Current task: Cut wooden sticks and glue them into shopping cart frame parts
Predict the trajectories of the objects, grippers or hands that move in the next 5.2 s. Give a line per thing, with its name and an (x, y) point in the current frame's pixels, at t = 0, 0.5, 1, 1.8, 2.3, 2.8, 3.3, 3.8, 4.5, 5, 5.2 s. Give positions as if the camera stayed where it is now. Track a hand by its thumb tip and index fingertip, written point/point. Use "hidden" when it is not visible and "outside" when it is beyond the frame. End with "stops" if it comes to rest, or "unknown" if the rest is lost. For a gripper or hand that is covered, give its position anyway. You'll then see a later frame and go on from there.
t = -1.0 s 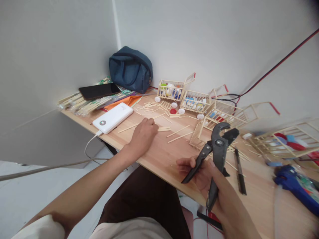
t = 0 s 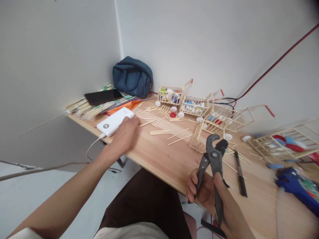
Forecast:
black cutting pliers: (213, 166) (214, 165) (211, 162) (215, 176) (197, 175) stops
long wooden stick: (141, 125) (147, 130) (150, 129) (151, 136) (151, 134) (154, 132) (146, 125) (152, 126) (167, 153) (179, 176) (176, 174)
short wooden stick: hidden hidden hidden hidden hidden hidden hidden hidden (168, 142) (190, 162) (193, 165)
left hand: (135, 128)/(141, 128) (145, 131)/(146, 133) (147, 130)/(149, 132) (147, 138)/(151, 139) (147, 134)/(149, 135) (151, 134)/(152, 137) (149, 126)/(148, 130) (151, 127)/(149, 130) (167, 154)/(162, 155) (183, 172)/(172, 179) (186, 174)/(177, 187)
right hand: (215, 170)/(198, 184) (216, 169)/(198, 183) (216, 169)/(197, 183) (211, 188)/(214, 185) (200, 187)/(207, 166) (200, 188)/(207, 163) (201, 188)/(207, 162) (203, 186)/(209, 161) (213, 183)/(217, 163) (197, 160)/(189, 153) (200, 160)/(191, 157)

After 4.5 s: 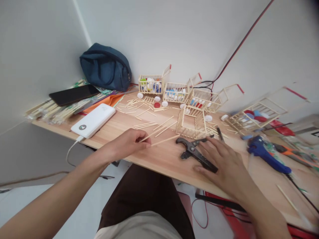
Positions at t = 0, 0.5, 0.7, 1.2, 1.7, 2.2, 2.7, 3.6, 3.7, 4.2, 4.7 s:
long wooden stick: (153, 145) (164, 165) (161, 163) (160, 166) (157, 162) (163, 152) (161, 151) (154, 141) (146, 143) (155, 142) (158, 141)
short wooden stick: (152, 133) (175, 149) (177, 152) (176, 154) (173, 154) (176, 151) (173, 151) (174, 148) (166, 150) (174, 154) (170, 160)
left hand: (152, 145)/(147, 147) (168, 160)/(159, 169) (171, 161)/(164, 175) (172, 163)/(168, 178) (170, 160)/(166, 174) (160, 153)/(160, 153) (158, 152)/(159, 153) (168, 159)/(170, 156) (169, 153)/(170, 151) (168, 144)/(170, 146) (173, 149)/(171, 154)
right hand: (198, 163)/(201, 145) (180, 146)/(173, 141) (182, 146)/(175, 144) (179, 146)/(177, 139) (188, 145)/(181, 145) (195, 147)/(190, 146) (191, 147)/(188, 148) (192, 149)/(188, 147) (184, 151)/(180, 150) (193, 159)/(181, 152) (187, 162)/(178, 154)

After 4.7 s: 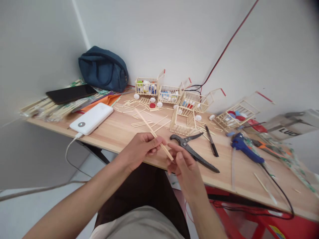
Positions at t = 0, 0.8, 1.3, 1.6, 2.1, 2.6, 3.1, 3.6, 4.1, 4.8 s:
black pen: (211, 141) (211, 141) (211, 141) (211, 141) (211, 140) (242, 129) (163, 154) (149, 163) (147, 163) (145, 162)
long wooden stick: (155, 135) (172, 141) (158, 142) (157, 144) (157, 145) (154, 141) (151, 142) (150, 144) stops
short wooden stick: (165, 150) hidden hidden hidden hidden hidden hidden (137, 143) stops
left hand: (167, 140)/(165, 146) (161, 149)/(160, 150) (149, 147)/(152, 148) (148, 148)/(152, 148) (144, 150)/(151, 148) (143, 146)/(147, 147) (141, 147)/(144, 147) (123, 141)/(129, 135) (129, 155)/(129, 141) (128, 154)/(129, 140)
right hand: (179, 152)/(172, 146) (169, 138)/(171, 143) (167, 145)/(165, 146) (205, 142)/(201, 144) (210, 138)/(206, 134) (233, 123)/(223, 122) (162, 150)/(154, 143) (152, 157)/(147, 150) (151, 159)/(147, 150) (145, 161)/(146, 149)

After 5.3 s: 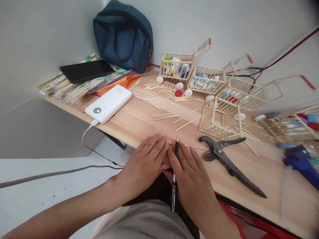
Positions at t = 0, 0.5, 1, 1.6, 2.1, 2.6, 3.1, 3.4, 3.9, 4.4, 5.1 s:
black pen: (175, 175) (174, 174) (171, 176) (173, 176) (172, 175) (173, 174) (172, 174) (174, 174) (227, 169) (226, 173) (220, 170)
long wooden stick: (173, 143) (173, 142) (173, 142) (175, 143) (172, 142) (173, 142) (173, 143) (182, 144) stops
short wooden stick: (160, 141) (160, 141) (160, 141) (161, 141) (159, 140) (160, 140) (161, 141) (164, 141) (167, 140) (171, 140) (171, 140)
left hand: (167, 164)/(169, 144) (146, 154)/(148, 137) (148, 156)/(149, 137) (145, 151)/(154, 137) (138, 151)/(149, 140) (140, 150)/(149, 137) (144, 150)/(154, 138) (169, 149)/(170, 148) (166, 142)/(167, 148) (170, 141)/(171, 144) (170, 141)/(172, 143)
right hand: (168, 166)/(168, 147) (166, 167)/(168, 150) (163, 167)/(167, 149) (163, 169)/(168, 150) (163, 168)/(167, 149) (164, 168)/(169, 148) (162, 167)/(167, 148) (161, 167)/(168, 148) (221, 164)/(201, 146) (194, 150)/(192, 151) (192, 148)/(188, 151)

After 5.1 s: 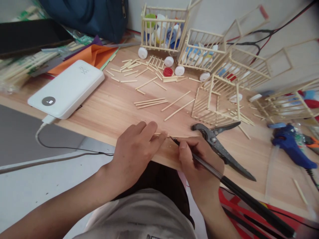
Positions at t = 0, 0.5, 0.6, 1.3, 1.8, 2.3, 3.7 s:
black pen: (222, 179) (220, 180) (221, 181) (222, 179) (222, 180) (221, 180) (290, 213)
right hand: (183, 142)/(179, 145) (182, 144)/(179, 146) (182, 145)/(179, 147) (183, 143)/(179, 147) (184, 143)/(179, 147) (182, 144)/(179, 147) (253, 147)/(248, 137)

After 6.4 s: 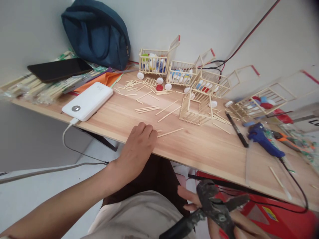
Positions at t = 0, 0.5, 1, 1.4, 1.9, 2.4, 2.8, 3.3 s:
black cutting pliers: hidden hidden hidden (196, 176) (198, 168) (195, 166) (195, 165) (194, 163)
long wooden stick: (159, 136) (159, 134) (179, 136) (189, 146) (193, 152) (189, 152) stops
left hand: (149, 140)/(152, 144) (150, 140)/(158, 139) (162, 145)/(170, 142) (180, 155)/(183, 151) (187, 159)/(191, 158) (184, 158)/(187, 158) (178, 155)/(189, 159) (177, 154)/(189, 158)

